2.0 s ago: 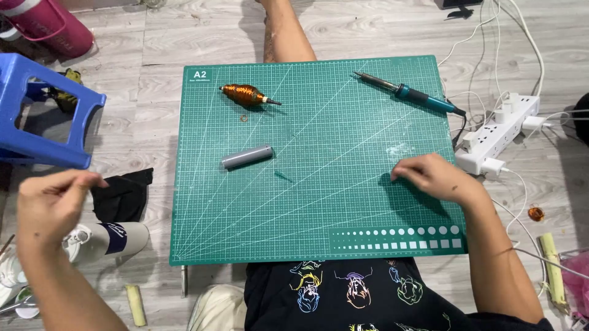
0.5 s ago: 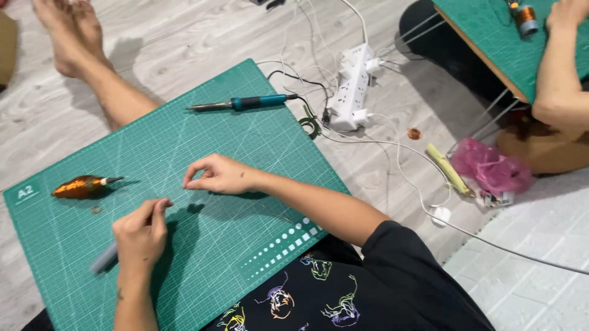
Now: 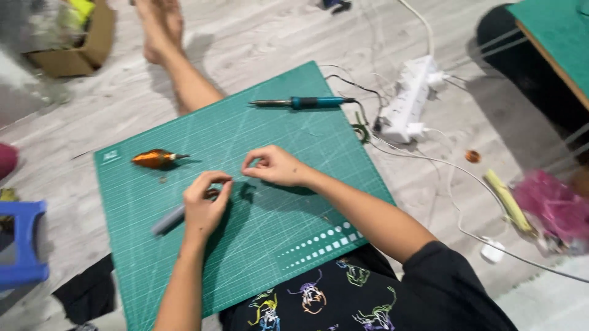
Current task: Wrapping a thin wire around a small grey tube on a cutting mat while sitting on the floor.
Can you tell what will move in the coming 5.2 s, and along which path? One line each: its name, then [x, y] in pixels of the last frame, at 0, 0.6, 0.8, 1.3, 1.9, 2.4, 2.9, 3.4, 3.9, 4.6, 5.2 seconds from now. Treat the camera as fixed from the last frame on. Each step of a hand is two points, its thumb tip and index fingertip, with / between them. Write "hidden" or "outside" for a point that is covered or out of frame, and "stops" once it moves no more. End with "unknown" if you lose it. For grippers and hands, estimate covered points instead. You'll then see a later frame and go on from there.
thin copper wire: [237, 175] [254, 172] [255, 167] [250, 179] [248, 179] [252, 174] [252, 171] [249, 185] [251, 179] [250, 179] [246, 184]
left hand: [231, 182]/[230, 180] [249, 188]/[236, 184] [249, 190]/[236, 187] [249, 189]/[246, 191] [245, 188]/[241, 187] [245, 191]/[237, 190] [244, 189]/[239, 187] [247, 190]/[242, 190] [244, 195]/[240, 195] [244, 191]/[241, 189] [244, 192]/[242, 187]
right hand: [246, 173]/[242, 171] [264, 160]/[258, 161] [268, 150]/[262, 149] [256, 171]/[251, 170] [256, 170]/[250, 170] [262, 160]/[256, 161] [264, 154]/[260, 154] [255, 180]/[250, 181] [260, 167]/[256, 168] [260, 169]/[256, 169] [254, 177]/[249, 178]

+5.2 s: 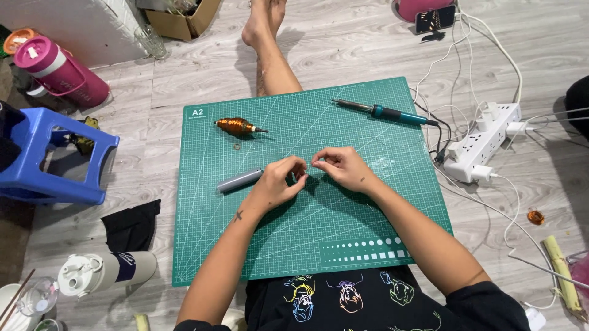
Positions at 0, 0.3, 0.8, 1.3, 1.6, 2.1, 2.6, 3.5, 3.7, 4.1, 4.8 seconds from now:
thin copper wire: [309, 168] [310, 170] [313, 168] [321, 165] [318, 163] [314, 164] [316, 168] [324, 168] [315, 171] [314, 174] [318, 181]
left hand: [305, 176]/[306, 170] [307, 179]/[305, 169] [307, 180]/[305, 170] [313, 184]/[313, 180] [310, 175]/[311, 172] [310, 170]/[311, 163] [314, 175]/[311, 160] [317, 172]/[319, 162] [308, 169]/[310, 161] [306, 166]/[308, 160] [316, 182]/[316, 189]
right hand: [317, 163]/[312, 163] [315, 165]/[311, 165] [320, 158]/[314, 157] [330, 147]/[325, 145] [326, 152]/[323, 149] [317, 162]/[315, 162] [321, 167]/[321, 166] [331, 172]/[332, 172] [323, 177]/[323, 177] stops

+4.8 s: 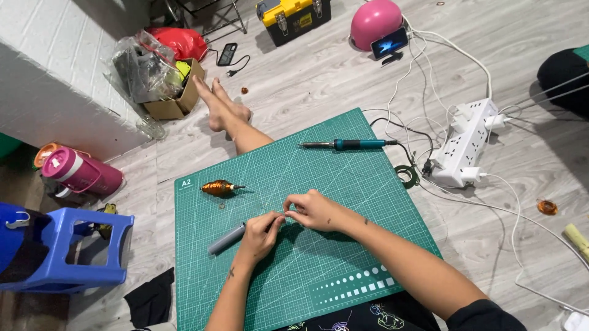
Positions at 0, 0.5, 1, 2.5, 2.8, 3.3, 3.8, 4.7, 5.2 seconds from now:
thin copper wire: [284, 214] [277, 214] [286, 229] [310, 241] [308, 238] [313, 234] [318, 228] [292, 236] [294, 240]
left hand: [283, 216]/[285, 222] [253, 222]/[257, 232] [238, 239]/[235, 253] [304, 250]/[300, 246] [305, 255]/[298, 248] [299, 265]/[293, 261] [263, 289]/[250, 284] [275, 252]/[280, 230] [283, 250]/[278, 232]
right hand: [290, 214]/[288, 214] [303, 202]/[301, 202] [336, 213]/[332, 217] [319, 240]/[318, 236] [319, 236]/[314, 232] [330, 216]/[325, 214] [371, 176]/[367, 173] [303, 235]/[300, 231] [301, 241]/[299, 237]

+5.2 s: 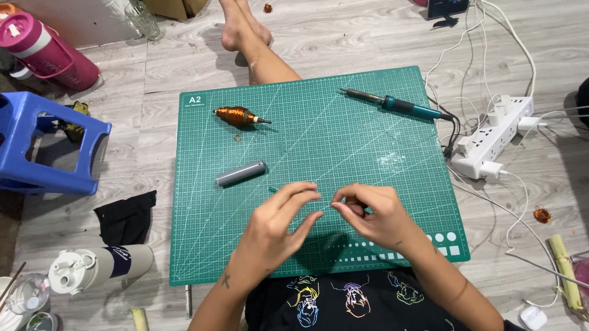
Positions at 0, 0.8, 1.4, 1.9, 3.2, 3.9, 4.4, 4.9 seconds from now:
thin copper wire: [327, 205] [324, 213] [325, 214] [337, 202] [307, 200] [321, 202] [312, 211] [335, 200]
left hand: [318, 215]/[318, 194] [315, 232]/[313, 228] [310, 239]/[306, 234] [280, 265]/[271, 262] [288, 210]/[299, 192] [277, 218]/[267, 180] [305, 219]/[303, 212] [307, 240]/[303, 235]
right hand: [334, 207]/[335, 202] [333, 214]/[329, 210] [337, 207]/[330, 205] [388, 160]/[383, 157] [317, 205]/[317, 200] [327, 203]/[327, 201] [318, 212]/[317, 210] [357, 188]/[353, 182]

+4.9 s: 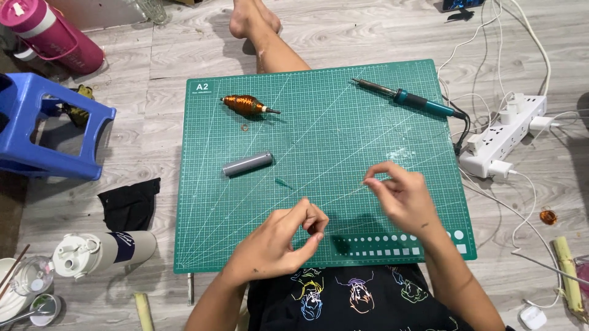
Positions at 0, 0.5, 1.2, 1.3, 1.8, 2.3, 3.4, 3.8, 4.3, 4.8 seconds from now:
thin copper wire: [346, 196] [357, 192] [337, 197] [335, 196] [368, 207] [354, 224] [371, 205] [363, 210] [315, 192] [397, 181]
left hand: [317, 237]/[314, 232] [262, 244]/[245, 237] [193, 233]/[172, 222] [195, 226]/[171, 218] [356, 238]/[357, 221] [344, 232]/[347, 222] [297, 249]/[296, 244] [261, 263]/[256, 250] [158, 221]/[141, 219] [157, 222]/[160, 204]
right hand: [369, 184]/[365, 178] [450, 154]/[450, 151] [483, 168]/[483, 164] [477, 171]/[474, 166] [377, 209]/[376, 204] [361, 229]/[359, 224] [433, 174]/[431, 170] [457, 165]/[455, 163] [471, 167]/[473, 166] [406, 182]/[407, 176]

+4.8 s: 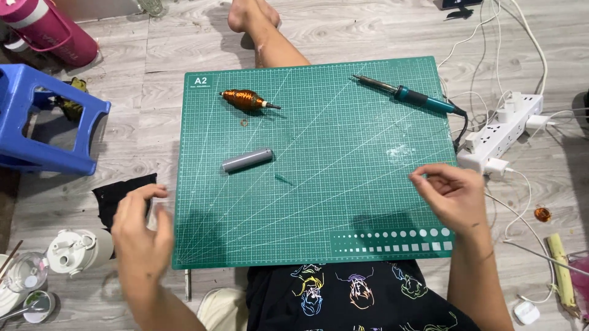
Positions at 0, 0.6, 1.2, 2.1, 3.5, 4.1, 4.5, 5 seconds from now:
thin copper wire: [403, 178] [353, 197] [351, 207] [354, 205] [356, 206] [351, 213] [354, 214] [359, 206]
left hand: [160, 213]/[163, 195] [338, 204]/[349, 193] [346, 208]/[352, 200] [335, 218]/[343, 205] [339, 219]/[323, 195] [342, 224]/[334, 190] [340, 225]/[327, 195] [319, 228]/[308, 201]
right hand: [412, 180]/[414, 173] [364, 200]/[362, 197] [358, 207]/[351, 205] [376, 191]/[367, 190] [371, 197]/[362, 198] [363, 203]/[357, 204] [367, 202]/[360, 204] [399, 184]/[393, 184]

